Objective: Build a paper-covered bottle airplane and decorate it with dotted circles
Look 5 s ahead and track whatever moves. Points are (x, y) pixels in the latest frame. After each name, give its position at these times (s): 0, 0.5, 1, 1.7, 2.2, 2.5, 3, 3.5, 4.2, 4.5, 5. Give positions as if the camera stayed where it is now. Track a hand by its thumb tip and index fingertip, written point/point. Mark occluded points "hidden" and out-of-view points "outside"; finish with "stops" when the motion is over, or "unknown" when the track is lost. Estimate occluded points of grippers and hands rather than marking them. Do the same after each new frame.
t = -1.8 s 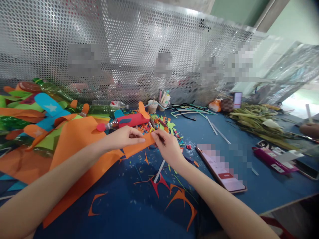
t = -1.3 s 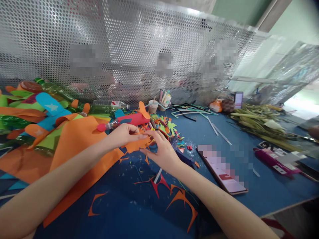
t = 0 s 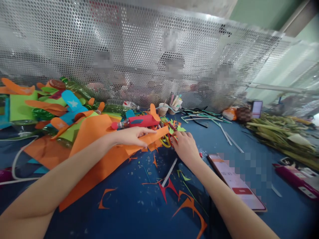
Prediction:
orange paper strip: (157, 136) (158, 136) (154, 119) (150, 115) (153, 122) (156, 120) (146, 129) (146, 132) (153, 126) stops
scissors with yellow and red handles: (166, 140) (168, 138) (177, 136) (158, 153) (157, 153) (156, 154) (155, 155) (152, 157) (151, 159) (150, 160) (149, 162)
left hand: (148, 148)/(158, 133) (148, 148)/(158, 133) (146, 133)/(154, 118) (138, 129)/(148, 106) (142, 136)/(152, 105) (143, 138)/(154, 107) (140, 142)/(153, 111) (140, 145)/(150, 120) (139, 147)/(154, 126) (137, 148)/(154, 124) unknown
right hand: (171, 136)/(172, 137) (168, 141)/(169, 136) (165, 139)/(167, 138) (158, 150)/(165, 164) (157, 151)/(164, 166) (155, 152)/(164, 166) (154, 156)/(162, 168) (154, 155)/(160, 170) (154, 158)/(160, 172) stops

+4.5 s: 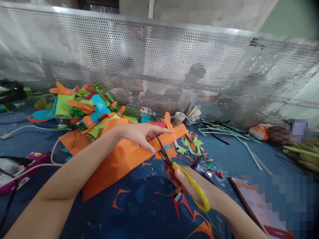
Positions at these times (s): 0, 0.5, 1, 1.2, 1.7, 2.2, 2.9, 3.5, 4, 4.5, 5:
orange paper strip: (173, 134) (173, 133) (172, 133) (171, 133) (171, 133) (170, 132) (159, 129) (168, 151) (180, 163) (160, 166) (158, 132)
orange paper strip: hidden hidden hidden hidden hidden hidden (137, 146) (135, 158) (148, 160) (153, 158) (175, 154)
scissors with yellow and red handles: (175, 169) (174, 170) (174, 170) (174, 170) (172, 171) (172, 170) (186, 168) (185, 145) stops
right hand: (172, 168)/(176, 185) (172, 170)/(179, 184) (172, 168)/(179, 183) (173, 169)/(178, 184) (173, 169)/(178, 183) (173, 169)/(180, 183) (180, 164)/(186, 168) (184, 143)/(179, 143) (181, 150)/(181, 150) (170, 157)/(171, 157) (184, 145)/(190, 136)

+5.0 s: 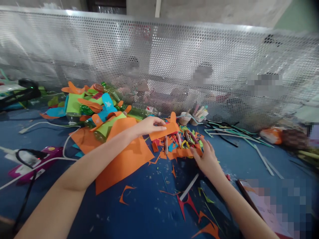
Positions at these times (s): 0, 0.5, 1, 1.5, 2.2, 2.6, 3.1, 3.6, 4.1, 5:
orange paper strip: (164, 131) (177, 144) (194, 139) (185, 142) (186, 140) (201, 131) (197, 137) (168, 164) (166, 162) (167, 153)
orange paper strip: (180, 153) (180, 153) (188, 153) hidden hidden hidden hidden hidden hidden hidden
red bottle airplane with blue wings: (162, 126) (162, 126) (162, 126) (162, 126) (161, 127) (168, 124) (170, 164) (167, 168) (166, 167) (169, 162)
left hand: (167, 129)/(166, 129) (175, 141)/(174, 142) (182, 157)/(185, 151) (172, 138)/(175, 136) (150, 132)/(150, 122) (156, 131)/(154, 123) (149, 168)/(156, 153) (151, 167)/(154, 156) (153, 173)/(158, 153) (158, 162)/(158, 151)
right hand: (190, 145)/(196, 137) (192, 145)/(193, 144) (201, 148)/(197, 143) (196, 146)/(194, 146) (199, 146)/(195, 143) (213, 140)/(209, 137) (209, 140)/(206, 135) (180, 158)/(179, 157) (178, 156)/(177, 156) (213, 184)/(217, 180)

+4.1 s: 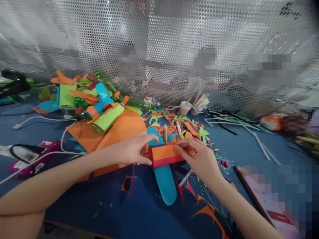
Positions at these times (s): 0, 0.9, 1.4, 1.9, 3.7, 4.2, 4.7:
orange paper strip: (166, 152) (167, 144) (166, 142) (166, 141) (160, 139) stops
red bottle airplane with blue wings: (165, 157) (169, 152) (167, 150) (167, 150) (164, 154) (166, 155) (168, 154)
blue hot glue gun: hidden (209, 160) (220, 148) (231, 147) (181, 160) (201, 158) (241, 152)
left hand: (153, 163)/(158, 144) (158, 152)/(157, 142) (157, 151)/(158, 140) (155, 144)/(155, 144) (152, 142)/(152, 143) stops
right hand: (178, 146)/(177, 146) (212, 171)/(216, 167) (219, 157)/(224, 157) (221, 146)/(208, 155) (175, 168)/(179, 187) (203, 177)/(191, 168) (230, 154)/(217, 158)

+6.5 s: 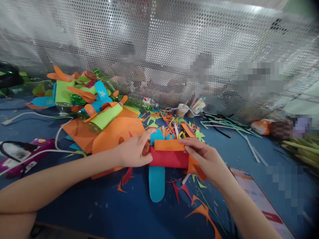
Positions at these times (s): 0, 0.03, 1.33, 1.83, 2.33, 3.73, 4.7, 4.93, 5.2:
orange paper strip: (169, 145) (169, 146) (166, 154) (164, 154) (164, 155) (161, 147) (165, 144) stops
left hand: (148, 155)/(155, 131) (148, 156)/(155, 131) (150, 158)/(158, 147) (150, 159)/(156, 153) (156, 160)/(156, 151) (154, 150)/(159, 146) (158, 160)/(161, 141) (159, 159)/(159, 140) (157, 151)/(153, 133)
right hand: (185, 146)/(178, 143) (185, 146)/(178, 144) (182, 153)/(173, 150) (179, 154)/(172, 152) (179, 156)/(175, 154) (171, 160)/(164, 148) (214, 142)/(212, 139) (214, 163)/(217, 163) (210, 158)/(212, 158)

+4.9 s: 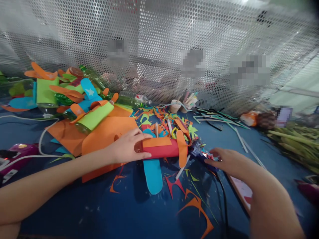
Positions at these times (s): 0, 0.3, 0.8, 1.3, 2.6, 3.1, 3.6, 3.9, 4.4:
orange paper strip: (157, 142) (157, 141) (160, 148) (154, 143) (150, 134) (154, 135) (156, 137) (158, 141) (157, 142)
red bottle airplane with blue wings: (159, 149) (159, 149) (161, 150) (158, 140) (154, 133) (155, 134) stops
blue hot glue gun: (204, 157) (203, 157) (206, 157) hidden (204, 140) (200, 141) (202, 134) (177, 127) (168, 126)
left hand: (151, 157)/(151, 137) (149, 149)/(145, 131) (148, 153)/(152, 129) (143, 144)/(148, 127) (141, 136)/(141, 124) (144, 139)/(145, 131) (144, 142)/(146, 137) (143, 145)/(147, 141) (142, 145)/(147, 141)
right hand: (206, 156)/(209, 156) (202, 152)/(204, 152) unknown

